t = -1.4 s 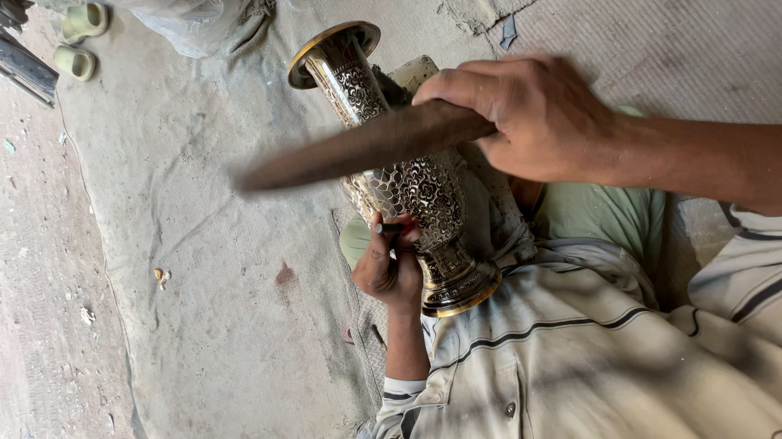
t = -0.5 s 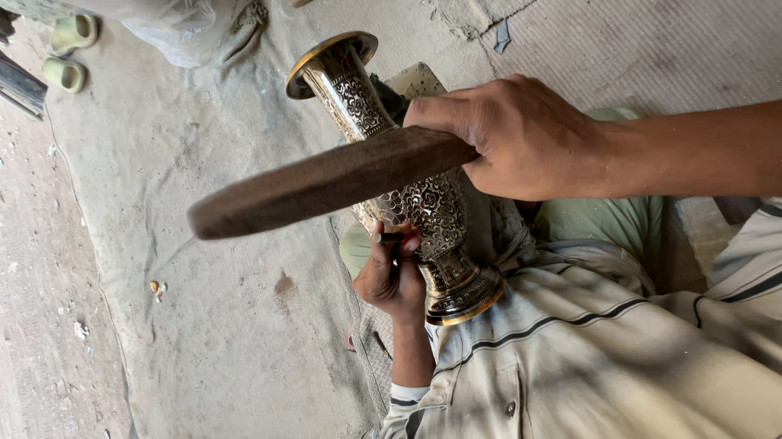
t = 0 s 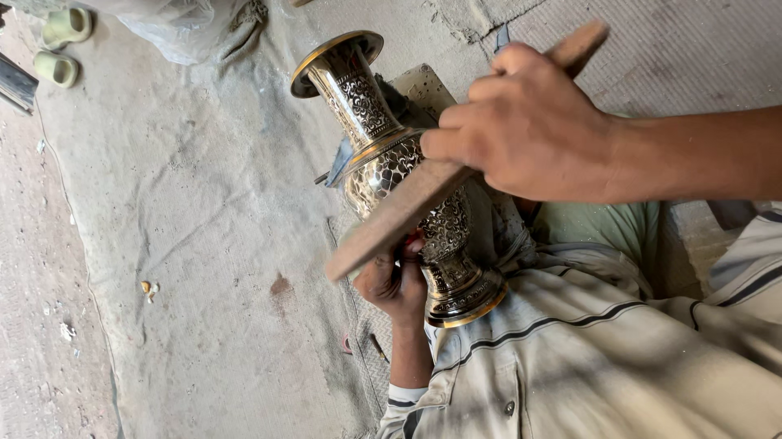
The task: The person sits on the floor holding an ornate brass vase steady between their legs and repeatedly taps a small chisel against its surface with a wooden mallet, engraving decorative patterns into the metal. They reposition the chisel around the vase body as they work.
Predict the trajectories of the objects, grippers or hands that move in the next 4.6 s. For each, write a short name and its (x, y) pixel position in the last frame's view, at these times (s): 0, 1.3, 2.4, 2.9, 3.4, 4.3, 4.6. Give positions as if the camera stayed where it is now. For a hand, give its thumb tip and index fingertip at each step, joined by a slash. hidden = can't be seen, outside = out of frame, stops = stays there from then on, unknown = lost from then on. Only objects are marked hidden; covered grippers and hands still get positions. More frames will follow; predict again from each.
wooden mallet stick: (450, 167) (409, 188) hidden (500, 108) (383, 36) (431, 87) (426, 83)
small chisel with red band: (409, 240) (407, 239) (330, 208) (377, 165) (406, 180) stops
left hand: (415, 236)/(402, 222) (413, 242)/(399, 219) (349, 214)/(313, 196) (397, 171)/(353, 151) (424, 180)/(379, 163) (426, 178)/(393, 159) (426, 177)/(388, 159)
right hand: (476, 141)/(448, 150) (476, 173)/(444, 154) outside/(422, 389) (521, 126)/(504, 78) (452, 71)/(401, 49) (462, 70)/(416, 78) (464, 63)/(407, 75)

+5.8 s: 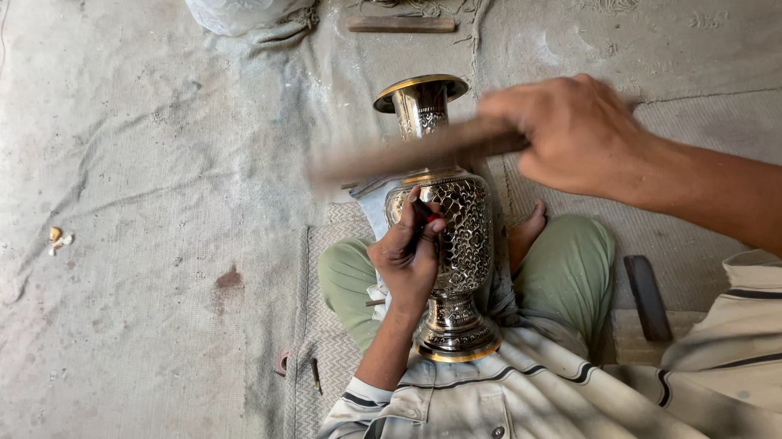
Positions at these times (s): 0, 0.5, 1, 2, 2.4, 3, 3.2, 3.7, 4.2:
wooden mallet stick: (470, 139) (482, 55) (500, 116) (422, 153) (411, 147) (414, 151) (423, 156) (425, 146) (472, 148)
small chisel with red band: (426, 212) (428, 206) (417, 204) (387, 221) (376, 223) (369, 221) (370, 218) (389, 219) (406, 217)
left hand: (436, 221)/(415, 190) (439, 214)/(412, 180) (433, 212)/(404, 179) (393, 229)/(371, 200) (384, 230)/(363, 199) (381, 229)/(363, 200) (383, 226)/(361, 197) (403, 226)/(380, 196) (415, 221)/(406, 207)
right hand: (529, 138)/(497, 134) (488, 125)/(465, 89) (537, 119)/(504, 102) (466, 140)/(449, 140) (457, 138)/(426, 138) (450, 142)/(426, 136) (459, 144)/(433, 143) (478, 140)/(454, 138) (489, 129)/(470, 130)

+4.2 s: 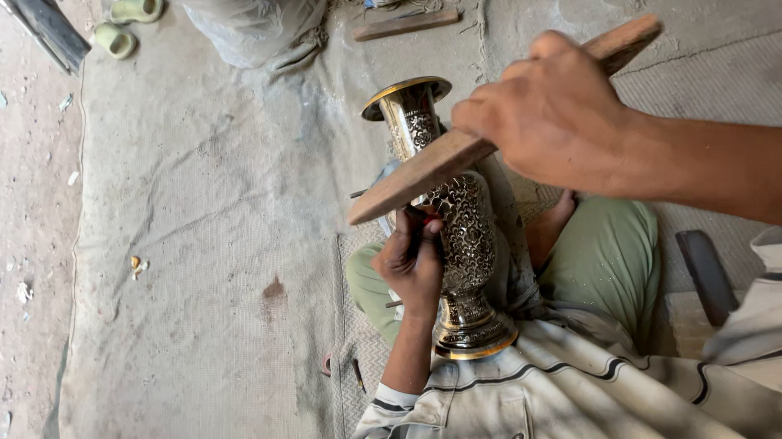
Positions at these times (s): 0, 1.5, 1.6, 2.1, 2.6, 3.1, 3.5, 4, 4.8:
wooden mallet stick: (477, 139) (638, 173) (559, 226) (541, 210) (575, 142) (495, 199) (489, 209) (498, 199) (500, 220)
small chisel with red band: (423, 216) (465, 221) (463, 224) (467, 212) (445, 212) (424, 216) (418, 224) (420, 220) (424, 225)
left hand: (432, 218)/(421, 206) (427, 232)/(487, 203) (433, 232)/(480, 225) (437, 229)/(480, 192) (437, 231)/(452, 194) (418, 231)/(434, 200) (416, 235)/(430, 215) (407, 234)/(431, 201) (421, 237)/(439, 219)
right hand: (492, 118)/(473, 122) (563, 230)/(577, 204) (577, 232)/(581, 221) (569, 236)/(567, 204) (544, 206)/(546, 179) (531, 218)/(529, 181) (527, 214)/(528, 182) (525, 211)/(524, 190) (538, 224)/(534, 210)

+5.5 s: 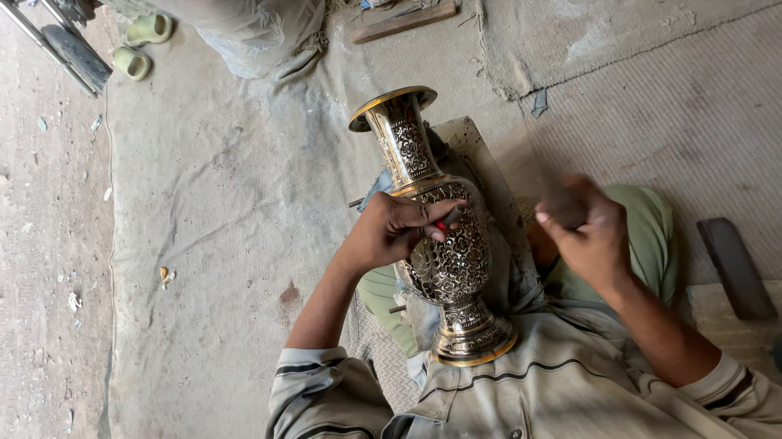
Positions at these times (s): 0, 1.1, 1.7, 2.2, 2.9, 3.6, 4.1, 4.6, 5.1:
wooden mallet stick: (550, 193) (510, 156) (490, 183) (520, 146) (497, 182) (509, 172) (507, 154) (519, 164) (526, 139)
small chisel with red band: (447, 219) (437, 213) (426, 217) (426, 216) (442, 211) (449, 205) (445, 209) (425, 204) (434, 200)
left hand: (432, 237)/(460, 200) (438, 231)/(441, 188) (426, 231)/(429, 193) (425, 233)/(429, 195) (439, 219)/(447, 195) (449, 224)/(452, 183) (443, 226)/(450, 186) (425, 218)/(419, 175) (439, 215)/(425, 181)
right hand: (539, 209)/(548, 194) (548, 186)/(537, 157) (527, 195)/(522, 174) (517, 197)/(515, 178) (530, 188)/(529, 158) (563, 192)/(541, 164) (529, 178)/(520, 157) (541, 204)/(535, 174) (547, 131)/(519, 122)

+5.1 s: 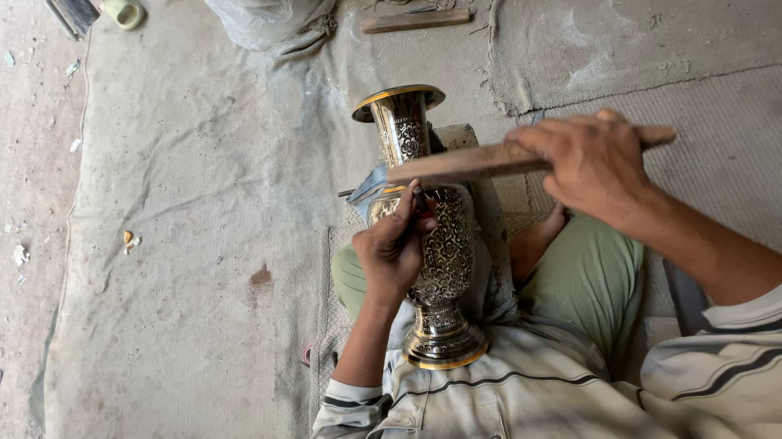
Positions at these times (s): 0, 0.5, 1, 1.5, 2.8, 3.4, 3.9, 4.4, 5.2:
wooden mallet stick: (519, 156) (493, 140) (471, 109) (481, 144) (459, 137) (484, 155) (496, 150) (489, 154) (415, 123)
small chisel with red band: (423, 202) (422, 202) (425, 200) (429, 198) (421, 199) (408, 198) (420, 206) (395, 205) (383, 202)
left hand: (425, 218)/(418, 183) (417, 221)/(414, 181) (424, 217)/(417, 180) (423, 219)/(420, 177) (419, 218)/(415, 179) (408, 218)/(404, 179) (416, 223)/(425, 187) (395, 221)/(387, 183) (388, 218)/(374, 181)
right hand: (541, 151)/(515, 138) (512, 141)/(492, 130) (526, 137)/(487, 112) (515, 141)/(490, 117) (497, 148)/(479, 127) (505, 166)/(482, 151) (508, 184)/(495, 162) (511, 154)/(491, 142) (466, 137)/(450, 125)

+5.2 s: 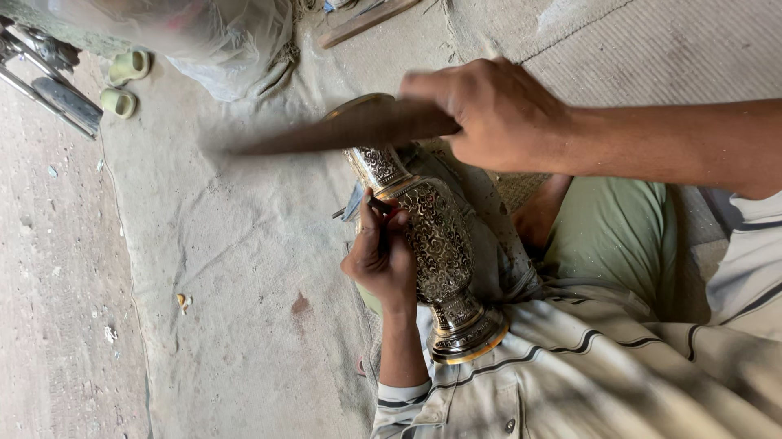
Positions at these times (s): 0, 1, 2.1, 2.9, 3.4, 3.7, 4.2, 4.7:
wooden mallet stick: (385, 124) (410, 134) (413, 133) (411, 90) (448, 112) (391, 88) (416, 110) (393, 102)
small chisel with red band: (382, 206) (391, 201) (385, 197) (378, 201) (385, 190) stops
left hand: (393, 220)/(367, 190) (398, 219)/(377, 185) (395, 213)/(374, 183) (388, 213)/(370, 190) (396, 202)/(382, 179) (386, 202)/(367, 178) (388, 200)/(373, 178) (392, 197)/(375, 175)
right hand: (439, 121)/(418, 115) (446, 120)/(424, 119) (455, 121)/(434, 106) (434, 115)/(408, 98) (472, 89)/(453, 93) (425, 93)/(403, 81) (446, 89)/(424, 102) (433, 87)/(406, 87)

